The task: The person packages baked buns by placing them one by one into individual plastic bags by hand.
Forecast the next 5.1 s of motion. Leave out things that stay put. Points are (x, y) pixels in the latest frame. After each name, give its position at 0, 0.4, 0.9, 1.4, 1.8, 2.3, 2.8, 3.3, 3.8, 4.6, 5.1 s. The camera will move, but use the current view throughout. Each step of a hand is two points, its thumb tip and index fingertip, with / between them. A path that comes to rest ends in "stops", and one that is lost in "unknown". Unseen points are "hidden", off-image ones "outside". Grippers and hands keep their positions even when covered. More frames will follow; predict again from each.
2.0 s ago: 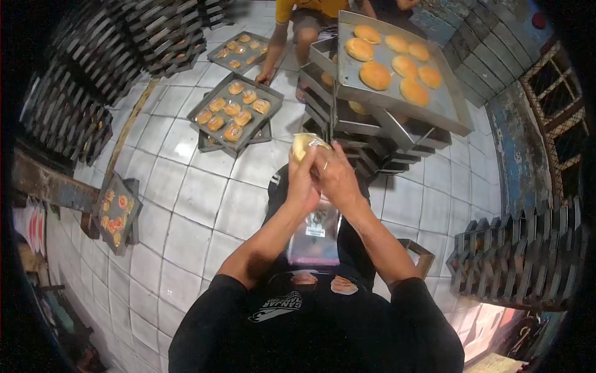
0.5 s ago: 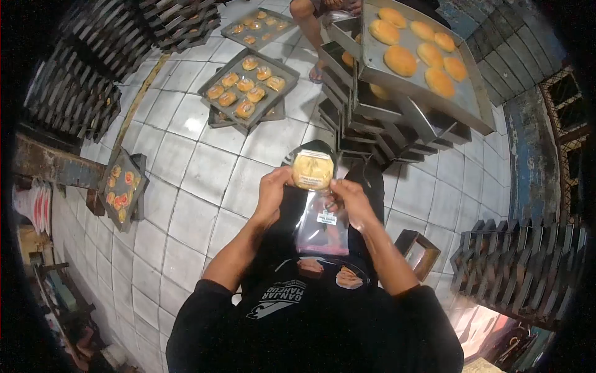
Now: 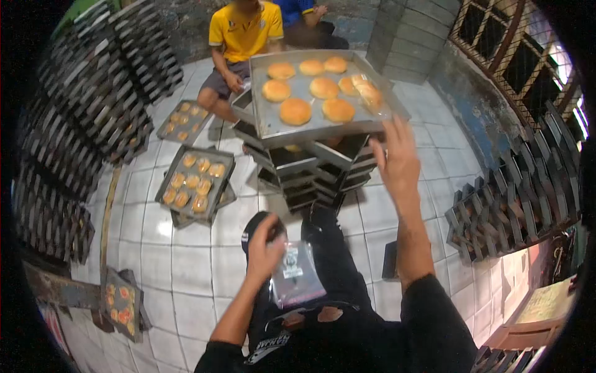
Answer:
round golden bun: (295, 112) (295, 112) (296, 114) (264, 202) (265, 221) (250, 201) (239, 226) (268, 239) (272, 236) (282, 117) (282, 117)
clear plastic bag: hidden (290, 259) (264, 230) (243, 198) (259, 200) (253, 198) (243, 224) (268, 232) (273, 235) (282, 115) (282, 115)
clear plastic bag: hidden hidden hidden hidden hidden hidden hidden hidden hidden (283, 259) (250, 219)
left hand: (282, 238)/(274, 217) (288, 272)/(289, 260) (261, 243)/(269, 247) (236, 204)/(241, 203) (250, 205)/(266, 201) (245, 203)/(248, 195) (209, 224)/(231, 213) (234, 220)/(244, 220) (246, 243)/(251, 245) (279, 267)/(282, 258) (252, 239)/(263, 238)
right hand: (378, 140)/(385, 132) (313, 266)/(312, 254) (287, 100)/(302, 92) (262, 218)/(262, 193) (274, 239)/(266, 221) (267, 223)/(257, 210) (270, 260)/(269, 247) (259, 220)/(266, 220) (285, 244)/(280, 251) (296, 250)/(297, 244) (270, 71)/(283, 71)

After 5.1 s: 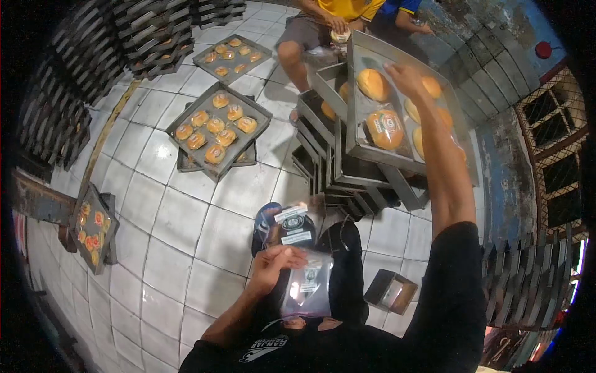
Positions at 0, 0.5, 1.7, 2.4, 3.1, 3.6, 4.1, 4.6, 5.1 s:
round golden bun: (372, 85) (411, 64) (299, 244) (286, 204) (297, 238) (298, 241) (293, 237) (389, 83) (375, 91)
clear plastic bag: (293, 225) (257, 196) (280, 197) (285, 196) (297, 227) (297, 231) (293, 235) (387, 81) (375, 91)
stack of clear plastic bags: (308, 284) (308, 284) (308, 284) (308, 284) (308, 284) (308, 284) (308, 284) (313, 293) (311, 297)
left hand: (290, 250)/(300, 252) (268, 226)/(282, 226) (290, 235)/(308, 231) (260, 216)/(288, 202) (283, 237)/(295, 235) (275, 227)/(289, 231) (271, 249)/(277, 254) (319, 279)/(321, 253) (315, 281)/(316, 280)
right hand: (382, 61)/(389, 67) (408, 82)/(414, 65) (315, 270)/(312, 258) (301, 282)/(300, 269) (321, 238)/(318, 229) (321, 239)/(321, 245) (316, 261)/(315, 272) (396, 214)/(421, 185) (404, 240)/(408, 224)

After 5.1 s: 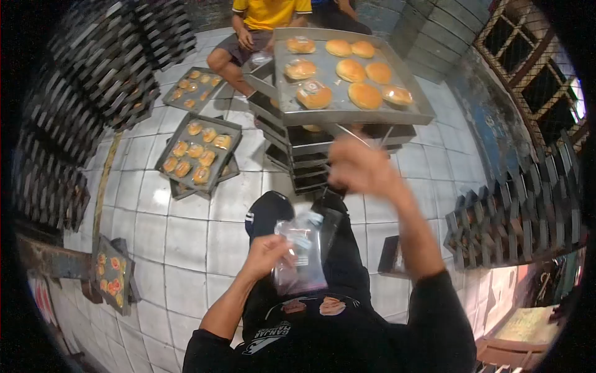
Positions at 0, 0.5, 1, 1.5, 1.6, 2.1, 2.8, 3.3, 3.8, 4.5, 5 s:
round golden bun: (365, 95) (354, 94) (301, 193) (260, 191) (257, 184) (244, 184) (243, 195) (276, 221) (275, 222) (316, 152) (353, 98)
clear plastic bag: (304, 235) (274, 201) (272, 169) (260, 182) (260, 181) (251, 181) (248, 193) (277, 215) (276, 217) (318, 151) (353, 96)
left hand: (288, 244)/(291, 244) (264, 216)/(274, 218) (266, 178)/(279, 177) (256, 207)/(259, 192) (253, 188)/(259, 175) (218, 185)/(238, 171) (216, 195)/(235, 182) (241, 204)/(256, 201) (228, 206)/(241, 215) (243, 177)/(257, 163) (287, 255)/(291, 244)
right hand: (336, 171)/(334, 157) (350, 100)/(361, 93) (308, 211)/(303, 197) (278, 220)/(264, 196) (277, 215)/(262, 193) (271, 281)/(274, 275) (291, 276)/(293, 267) (281, 200)/(284, 201) (283, 199)/(290, 211) (329, 181)/(334, 196) (315, 249)/(314, 235)

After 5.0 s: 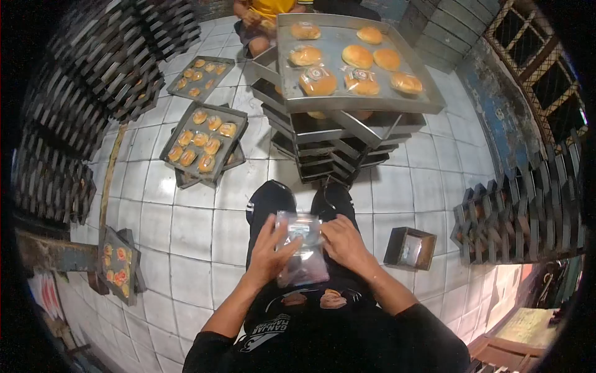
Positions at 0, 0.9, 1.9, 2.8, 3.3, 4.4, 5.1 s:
round golden bun: (358, 57) (341, 35) (262, 185) (277, 202) (270, 189) (346, 56) (346, 56)
round golden bun: (386, 60) (386, 60) (386, 60) (386, 60) (386, 60) (386, 60) (369, 41)
clear plastic bag: (300, 233) (255, 176) (267, 176) (281, 195) (273, 187) (346, 56) (346, 56)
clear plastic bag: hidden hidden hidden hidden hidden (309, 226) (255, 171)
left hand: (290, 247)/(294, 235) (244, 181)/(253, 182) (239, 188)/(252, 174) (241, 193)/(256, 187) (234, 205)/(240, 207) (292, 235)/(293, 240) (255, 184)/(264, 185)
right hand: (318, 241)/(318, 226) (329, 36)/(336, 29) (274, 214)/(260, 198) (282, 192)/(285, 186) (290, 195)/(296, 207) (351, 176)/(349, 157) (359, 44)/(369, 35)

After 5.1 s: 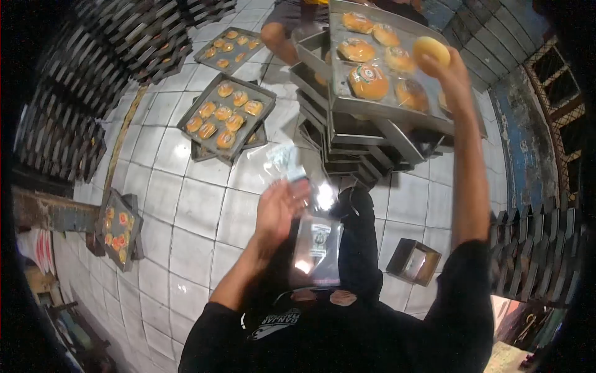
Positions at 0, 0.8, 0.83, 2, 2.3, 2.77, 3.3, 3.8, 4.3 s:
round golden bun: (431, 53) (291, 193) (290, 191) (301, 203) (300, 184) (325, 182) (444, 77) stops
clear plastic bag: (284, 165) (292, 178) (291, 177) (303, 194) (302, 179) (325, 180) (444, 77) stops
clear plastic bag: hidden hidden hidden hidden hidden hidden (326, 250) (325, 229) (327, 244)
left hand: (284, 182)/(293, 184) (291, 213)/(300, 198) (286, 208)/(296, 193) (278, 191)/(288, 192) (255, 181)/(263, 186) (281, 192)/(289, 192) (306, 252)/(318, 243) (306, 235)/(308, 240) (306, 263)/(305, 256)
right hand: (425, 56)/(433, 48) (300, 228)/(287, 206) (299, 228)/(286, 206) (308, 199)/(311, 195) (324, 172)/(322, 186) (349, 218)/(338, 212) (342, 251)/(352, 230) (464, 140)/(462, 132) (468, 84)/(473, 74)

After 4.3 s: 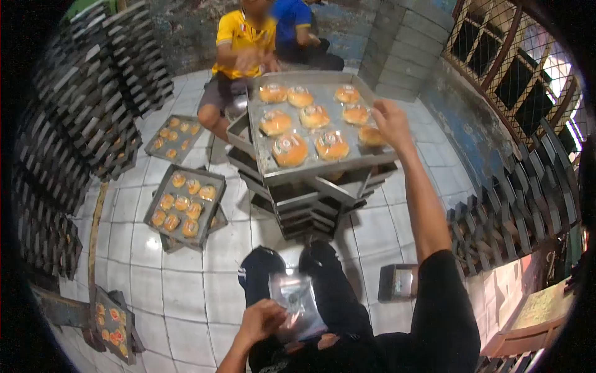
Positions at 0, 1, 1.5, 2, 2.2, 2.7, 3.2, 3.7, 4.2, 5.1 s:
round golden bun: (355, 114) (255, 245) (235, 242) (211, 240) (251, 244) (271, 265) (273, 270) (270, 275) (271, 266) (178, 216)
clear plastic bag: (355, 114) (253, 247) (235, 245) (212, 241) (254, 245) (268, 263) (269, 264) (268, 271) (271, 266) (178, 216)
clear plastic bag: (294, 297) (276, 302) (276, 302) (276, 302) (276, 302) hidden hidden hidden hidden hidden
left hand: (284, 317)/(282, 312) (222, 252)/(241, 240) (203, 259)/(218, 245) (181, 263)/(188, 246) (219, 260)/(234, 251) (239, 263)/(245, 257) (221, 264)/(234, 265) (218, 280)/(224, 276) (237, 281)/(244, 284) (283, 312)/(284, 305)
right hand: (376, 113)/(378, 102) (273, 239)/(272, 230) (289, 271)/(291, 266) (312, 253)/(314, 248) (285, 281)/(277, 259) (268, 263)/(273, 257) (260, 257)/(265, 269) (272, 260)/(278, 272) (280, 281)/(275, 287) (306, 292)/(300, 266)

